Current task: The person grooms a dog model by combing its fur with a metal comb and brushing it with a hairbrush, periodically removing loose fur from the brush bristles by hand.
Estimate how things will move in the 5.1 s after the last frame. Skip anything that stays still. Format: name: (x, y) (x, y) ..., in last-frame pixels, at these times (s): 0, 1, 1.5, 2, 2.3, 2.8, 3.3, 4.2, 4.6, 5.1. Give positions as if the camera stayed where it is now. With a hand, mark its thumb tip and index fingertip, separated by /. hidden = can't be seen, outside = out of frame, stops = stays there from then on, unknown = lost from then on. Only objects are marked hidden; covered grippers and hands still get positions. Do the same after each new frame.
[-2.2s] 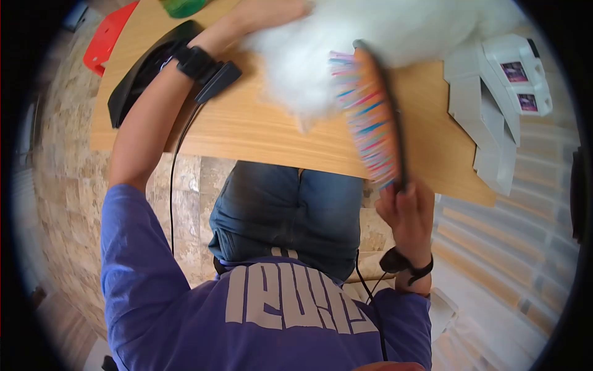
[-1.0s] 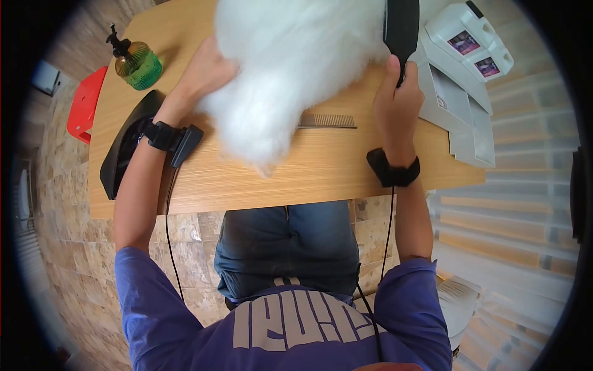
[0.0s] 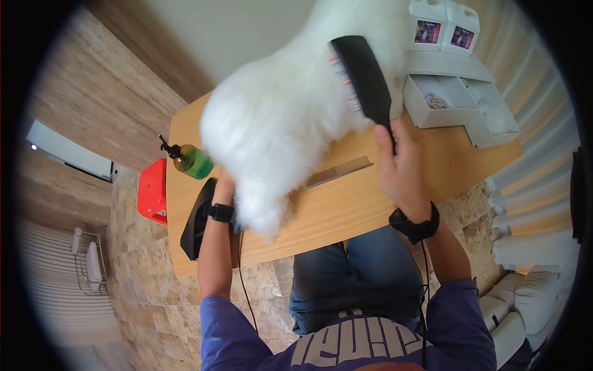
black paddle hairbrush with orange pad: (363, 79) (343, 79) (259, 185) (331, 69) (262, 197) (331, 88) (348, 20) (326, 28) (300, 100) (296, 196)
fluffy white dog model: (292, 107) (294, 108) (299, 92) (292, 101) (292, 95) (288, 102) (292, 101) (298, 103) (282, 116) (294, 99)
left hand: (256, 177)/(255, 154) (248, 175)/(244, 153) (248, 172)/(242, 151) (262, 146)/(246, 122) (260, 144)/(250, 123) (256, 140)/(252, 120) (255, 146)/(257, 130) (265, 150)/(267, 134) (259, 154)/(261, 138) (262, 152)/(263, 140)
right hand: (377, 129)/(384, 129) (358, 131)/(372, 126) (303, 222)/(316, 205) (342, 111)/(353, 111) (310, 214)/(323, 202) (378, 135)/(372, 172) (379, 67)/(389, 81) (357, 73)/(371, 84) (324, 159)/(342, 147) (331, 227)/(344, 211)

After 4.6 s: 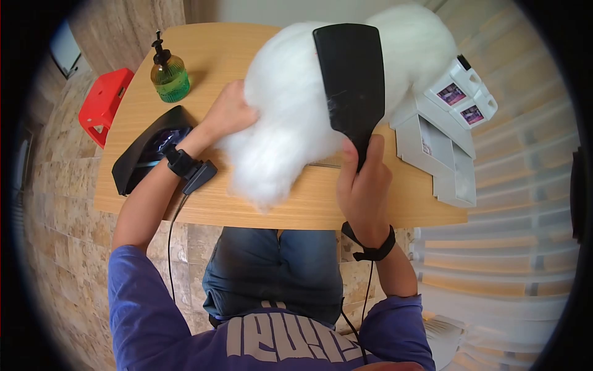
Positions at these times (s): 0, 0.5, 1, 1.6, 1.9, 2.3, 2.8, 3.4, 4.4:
black paddle hairbrush with orange pad: (352, 81) (284, 166) (345, 94) (276, 170) (334, 145) (373, 121) (387, 50) (295, 138) (280, 184)
fluffy white dog model: (306, 82) (324, 74) (302, 84) (317, 76) (313, 78) (319, 84) (320, 95) (324, 80) (316, 78)
left hand: (259, 104)/(269, 90) (261, 104)/(266, 93) (263, 107)/(267, 96) (263, 106)/(266, 95) (262, 106)/(267, 96) (271, 112)/(275, 97) (278, 121)/(280, 98) (283, 117)/(279, 101) (276, 112)/(279, 96)
right hand: (342, 145)/(360, 143) (310, 213)/(328, 202) (342, 152)/(358, 150) (297, 215)/(317, 217) (339, 209)/(349, 213) (387, 179)/(370, 197) (386, 98)/(400, 108) (313, 187)/(331, 186) (314, 231)/(323, 230)

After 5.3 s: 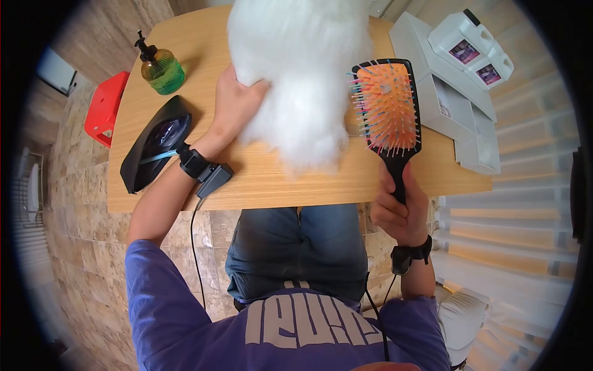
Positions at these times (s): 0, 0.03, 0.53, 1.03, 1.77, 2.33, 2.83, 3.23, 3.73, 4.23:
black paddle hairbrush with orange pad: (387, 109) (389, 108) (385, 110) (405, 109) (458, 126) (355, 149) (328, 119) (326, 122) (323, 120) (328, 118)
fluffy white dog model: (301, 51) (300, 49) (313, 54) (330, 59) (376, 82) stops
small tuft of loose fur: (385, 89) (387, 89) (383, 90) (403, 89) hidden hidden (319, 98) hidden hidden hidden
left hand: (267, 83)/(268, 69) (267, 83)/(268, 69) (279, 87)/(277, 71) (300, 102)/(298, 81) (310, 120)/(310, 117) (307, 127)/(311, 119) (305, 112)/(307, 84) (299, 114)/(303, 94) (302, 112)/(303, 100) (295, 100)/(302, 95)
right hand: (410, 159)/(393, 187) (411, 159)/(394, 187) (407, 158)/(390, 187) (418, 164)/(395, 189) (401, 164)/(410, 177) (357, 199)/(348, 205) (347, 166)/(343, 196) (341, 169)/(346, 202) (331, 173)/(335, 201) (341, 169)/(342, 199)

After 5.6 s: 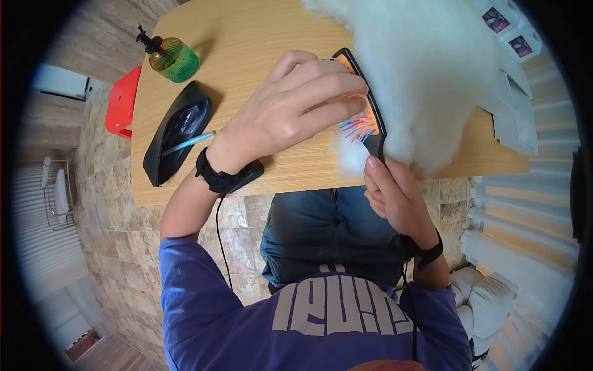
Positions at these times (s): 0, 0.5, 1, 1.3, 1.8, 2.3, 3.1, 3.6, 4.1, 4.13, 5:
black paddle hairbrush with orange pad: (360, 105) (360, 102) (380, 124) (445, 127) (464, 133) (468, 140) (510, 200) (520, 242) (522, 234) (521, 229) (475, 99)
fluffy white dog model: (422, 63) (422, 63) (422, 63) (422, 63) (422, 63) (422, 63) (422, 63) (422, 63) (422, 63) (422, 63) (392, 26)
small tuft of loose fur: hidden (316, 74) (282, 43) (351, 97) hidden hidden (531, 160) hidden hidden hidden hidden
left hand: (339, 109)/(357, 102) (302, 67)/(304, 67) (259, 28)/(278, 53) (337, 79)/(349, 79) (424, 165)/(443, 144) (428, 167)/(453, 164) (537, 148)/(535, 146) (526, 133)/(526, 132) unknown
right hand: (373, 156)/(383, 187) (391, 155)/(399, 189) (420, 188)/(414, 226) (457, 209)/(428, 238) (451, 199)/(428, 223) (441, 206)/(424, 224) (490, 222)/(476, 232) (500, 259)/(487, 267) (498, 249)/(484, 257) (496, 245)/(483, 254) (453, 151)/(475, 141)

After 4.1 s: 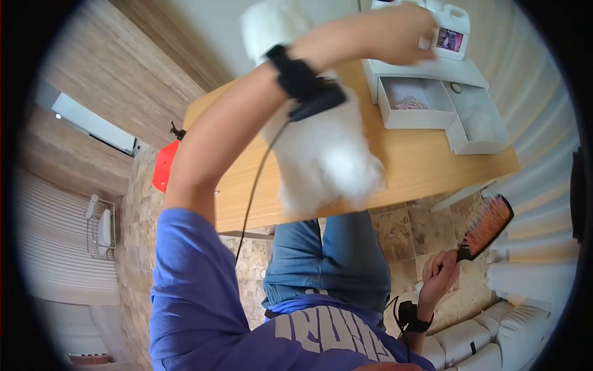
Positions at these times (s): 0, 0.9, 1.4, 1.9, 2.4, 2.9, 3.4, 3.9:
black paddle hairbrush with orange pad: (486, 225) (364, 127) (388, 49) (311, 2) (306, 22) (356, 58) (369, 60) (363, 62)
fluffy white dog model: (317, 134) (308, 100) (302, 74) (258, 75) (242, 81) (256, 90) (269, 81) (266, 80)
left hand: (431, 59)/(432, 48) (287, 88)/(284, 75) (273, 104)/(265, 83) (243, 122)/(243, 111) (237, 119)/(235, 110) (246, 124)/(238, 112) (257, 131)/(252, 110) (259, 129)/(254, 114)
right hand: (455, 252)/(442, 266) (349, 174)/(376, 159) (355, 108)/(373, 86) (326, 81)/(330, 68) (308, 70)/(326, 69) (324, 112)/(343, 98) (326, 110)/(347, 97) (317, 112)/(330, 97)

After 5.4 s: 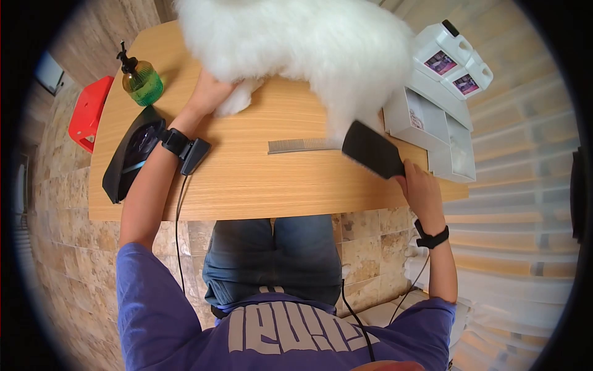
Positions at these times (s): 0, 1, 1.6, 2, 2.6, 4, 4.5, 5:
black paddle hairbrush with orange pad: (372, 150) (379, 134) (409, 159) (425, 112) (374, 126) (430, 112) (433, 125) (416, 95)
fluffy white dog model: (301, 39) (304, 45) (301, 49) (303, 46) (309, 51) (316, 57) stops
left hand: (245, 72)/(245, 56) (240, 73)/(242, 55) (237, 75)/(240, 60) (236, 75)/(239, 58) (233, 77)/(236, 61) (239, 72)/(234, 47) stops
right hand: (397, 175)/(407, 165) (390, 172)/(400, 174) (408, 203)/(407, 217) (428, 163)/(417, 179) (387, 156)/(396, 143) (426, 166)/(408, 177) (423, 187)/(403, 193) (419, 158)/(405, 171)

